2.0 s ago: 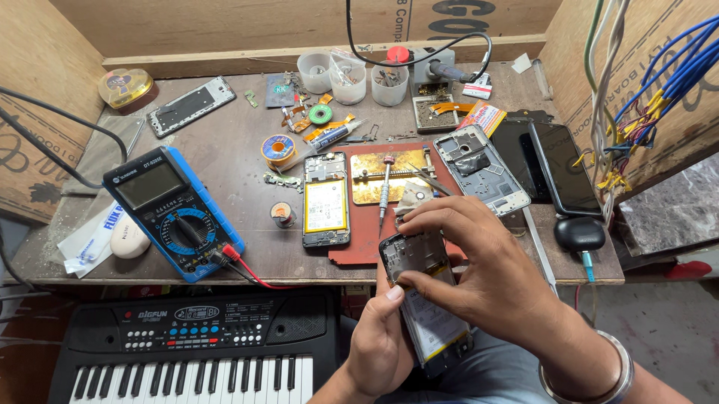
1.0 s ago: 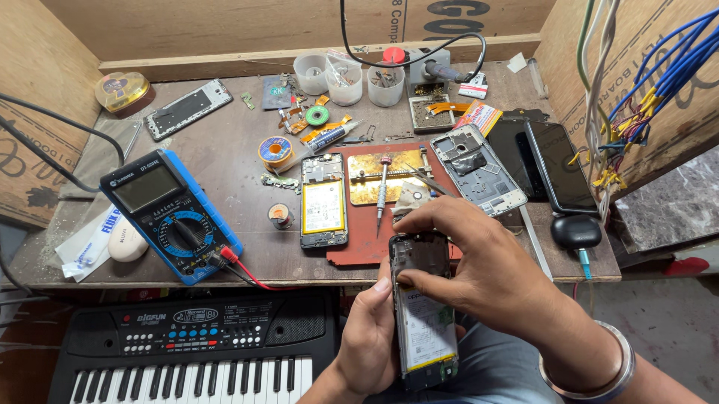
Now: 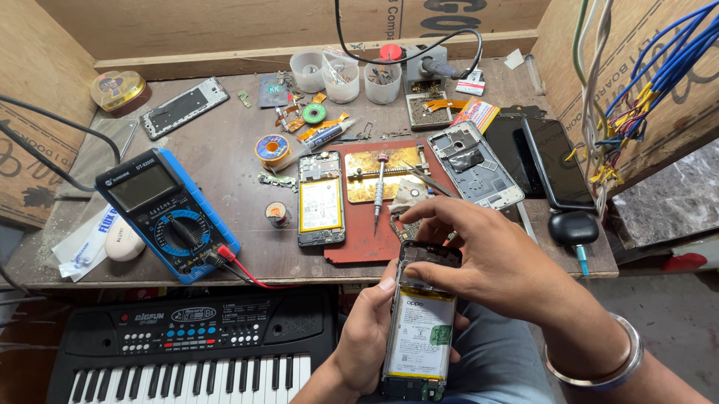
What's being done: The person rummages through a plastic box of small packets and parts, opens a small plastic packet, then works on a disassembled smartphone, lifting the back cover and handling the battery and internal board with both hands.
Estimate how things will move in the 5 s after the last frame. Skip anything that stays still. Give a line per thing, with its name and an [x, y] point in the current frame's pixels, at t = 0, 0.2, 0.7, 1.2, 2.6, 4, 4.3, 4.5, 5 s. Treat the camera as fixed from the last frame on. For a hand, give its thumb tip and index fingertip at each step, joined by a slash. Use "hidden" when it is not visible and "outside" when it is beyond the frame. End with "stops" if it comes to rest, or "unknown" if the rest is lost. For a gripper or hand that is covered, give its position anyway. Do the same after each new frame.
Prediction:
opened OPPO phone with exposed battery: [420, 322] [419, 324] [424, 325] [417, 329] [374, 311] [400, 314] [403, 317] [404, 318] [408, 319]
phone motherboard with copper shield: hidden hidden hidden hidden [449, 218] [429, 225] [409, 242] [407, 255] [411, 266]
left hand: [390, 278]/[436, 257] [388, 276]/[438, 256] [391, 278]/[438, 255] [382, 282]/[432, 262] [332, 271]/[387, 251] [358, 272]/[416, 257] [361, 274]/[419, 253] [363, 274]/[418, 254] [368, 274]/[424, 255]
right hand: [413, 275]/[404, 219] [418, 277]/[407, 223] [427, 289]/[415, 237] [437, 265]/[429, 231] [463, 234]/[466, 220] [464, 224]/[456, 209] [449, 238]/[440, 226] [445, 251]/[434, 239] [451, 263]/[436, 250]

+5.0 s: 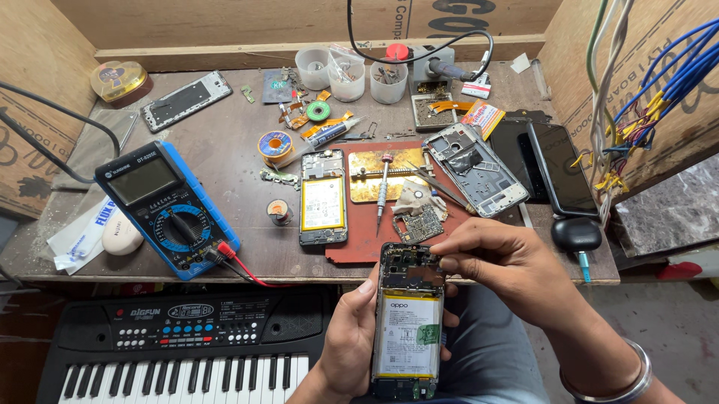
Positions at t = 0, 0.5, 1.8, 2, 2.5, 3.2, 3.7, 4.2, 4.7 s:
opened OPPO phone with exposed battery: [409, 322] [411, 324] [417, 330] [418, 330] [415, 326] [415, 328] [414, 321] [413, 307] [413, 305]
phone motherboard with copper shield: [412, 268] [413, 272] [420, 280] [420, 281] [417, 276] [416, 276] [414, 273] [412, 259] [413, 257]
left hand: [369, 276]/[426, 258] [375, 283]/[426, 259] [404, 291]/[436, 284] [403, 291]/[435, 284] [397, 286]/[428, 274] [395, 284]/[427, 276] [395, 281]/[427, 274] [395, 266]/[427, 258] [398, 265]/[428, 258]
right hand: [453, 267]/[438, 253] [449, 268]/[437, 255] [443, 283]/[449, 269] [443, 282]/[447, 268] [452, 273]/[449, 257] [452, 288]/[455, 262] [460, 273]/[450, 260] [439, 254]/[443, 243] [433, 251]/[443, 247]

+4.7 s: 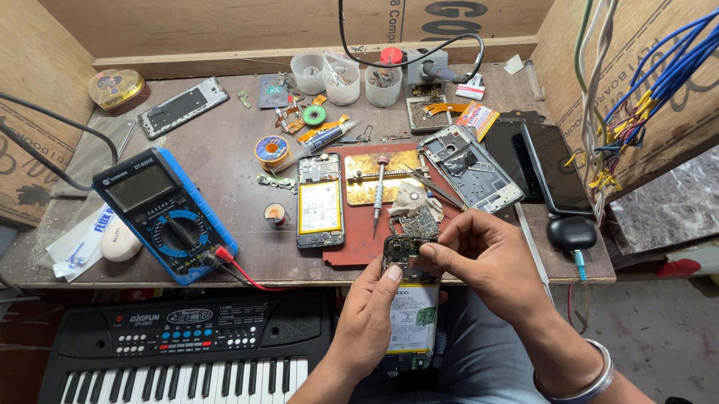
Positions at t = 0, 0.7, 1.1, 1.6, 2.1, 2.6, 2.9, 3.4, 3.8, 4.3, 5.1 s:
opened OPPO phone with exposed battery: [411, 306] [409, 305] [403, 290] [390, 241] [378, 221] [381, 210] [393, 216] [400, 236] stops
phone motherboard with copper shield: [411, 258] [409, 257] [401, 241] [387, 196] [373, 178] [375, 166] [387, 174] [397, 189] [398, 193] stops
left hand: [396, 267]/[426, 259] [391, 264]/[423, 258] [383, 250]/[411, 239] [368, 207]/[395, 195] [355, 188]/[380, 171] [359, 177]/[381, 160] [372, 187]/[394, 170] [377, 201]/[400, 183] [381, 206]/[403, 190] [380, 204]/[403, 185] [383, 206]/[400, 191]
right hand: [431, 252]/[441, 248] [420, 250]/[440, 233] [419, 245]/[422, 223] [411, 197]/[415, 177] [406, 168]/[396, 156] [396, 164]/[395, 148] [406, 171]/[407, 151] [379, 188]/[384, 177] [400, 178]/[386, 173] [406, 178]/[394, 168] [403, 194]/[401, 177]

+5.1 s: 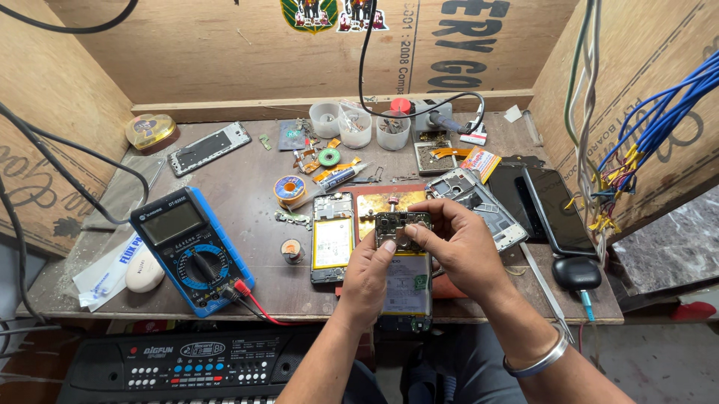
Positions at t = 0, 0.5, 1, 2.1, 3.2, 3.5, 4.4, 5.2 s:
left hand: [392, 243]/[408, 228] [395, 243]/[406, 228] [385, 238]/[402, 227] [386, 235]/[402, 225] [387, 237]/[406, 228] [384, 233]/[403, 223] stops
right hand: [411, 231]/[409, 214] [410, 232]/[407, 213] [415, 243]/[409, 205] [427, 237]/[414, 202] [421, 241]/[416, 207] [424, 243]/[419, 204] [436, 249]/[431, 231] [431, 257]/[433, 232]

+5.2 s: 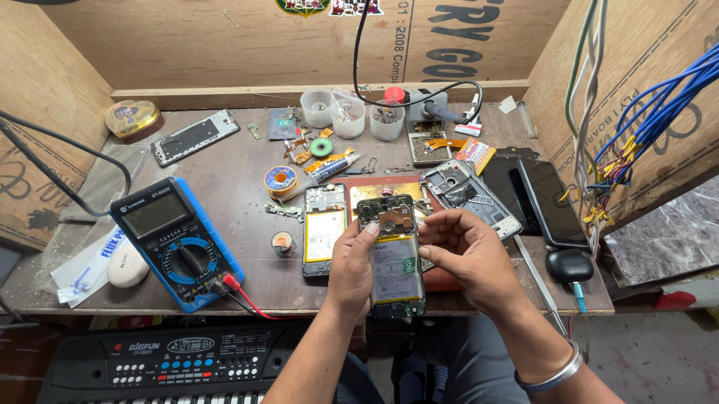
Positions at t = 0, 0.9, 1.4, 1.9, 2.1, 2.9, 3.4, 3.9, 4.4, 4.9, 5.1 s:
opened OPPO phone with exposed battery: [393, 258] [396, 262] [398, 263] [399, 263] [399, 264] stops
phone motherboard with copper shield: [386, 215] [393, 219] [395, 221] [396, 221] [396, 222] [400, 224] [401, 230] stops
left hand: [373, 225]/[394, 217] [380, 228]/[400, 220] [382, 229]/[402, 223] [384, 231]/[403, 223] [384, 231]/[404, 223] [388, 237]/[406, 224] [388, 243]/[405, 225] stops
right hand: [425, 250]/[427, 225] [428, 233]/[424, 226] [428, 232]/[425, 225] [430, 231]/[428, 225] [431, 227]/[427, 222] [434, 228]/[432, 220] [432, 238]/[432, 219] stops

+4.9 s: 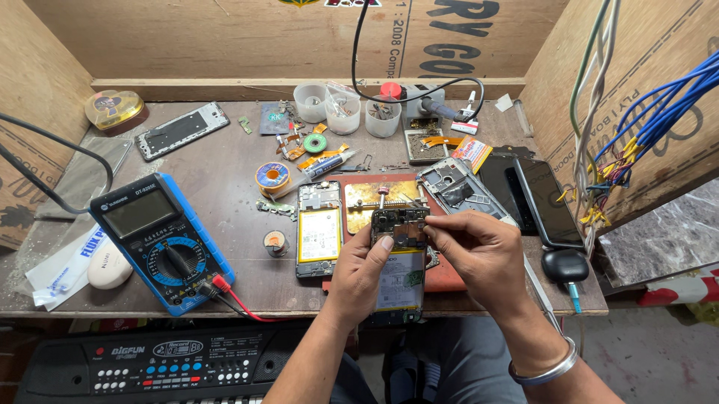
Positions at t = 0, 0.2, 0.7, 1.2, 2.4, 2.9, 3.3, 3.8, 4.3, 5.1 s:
opened OPPO phone with exposed battery: [399, 267] [399, 268] [399, 267] [402, 268] [401, 269] [399, 269] [395, 265] [378, 261] [385, 271] [381, 288]
phone motherboard with copper shield: [400, 228] [399, 229] [399, 228] [401, 230] [401, 230] [399, 231] [392, 225] [356, 220] [356, 236] [345, 250]
left hand: [388, 240]/[407, 227] [386, 242]/[405, 228] [387, 242]/[406, 228] [390, 243]/[409, 226] [390, 242]/[409, 230] [388, 244]/[405, 228] [381, 239]/[400, 225] [348, 236]/[369, 218] [334, 246]/[351, 216] [337, 255]/[338, 233]
right hand: [432, 234]/[429, 221] [432, 233]/[429, 220] [432, 236]/[430, 220] [440, 224]/[434, 217] [436, 226]/[429, 213] [435, 225]/[426, 215] [422, 259]/[430, 234] [381, 336]/[385, 278] [414, 333]/[402, 283] [417, 312]/[408, 280]

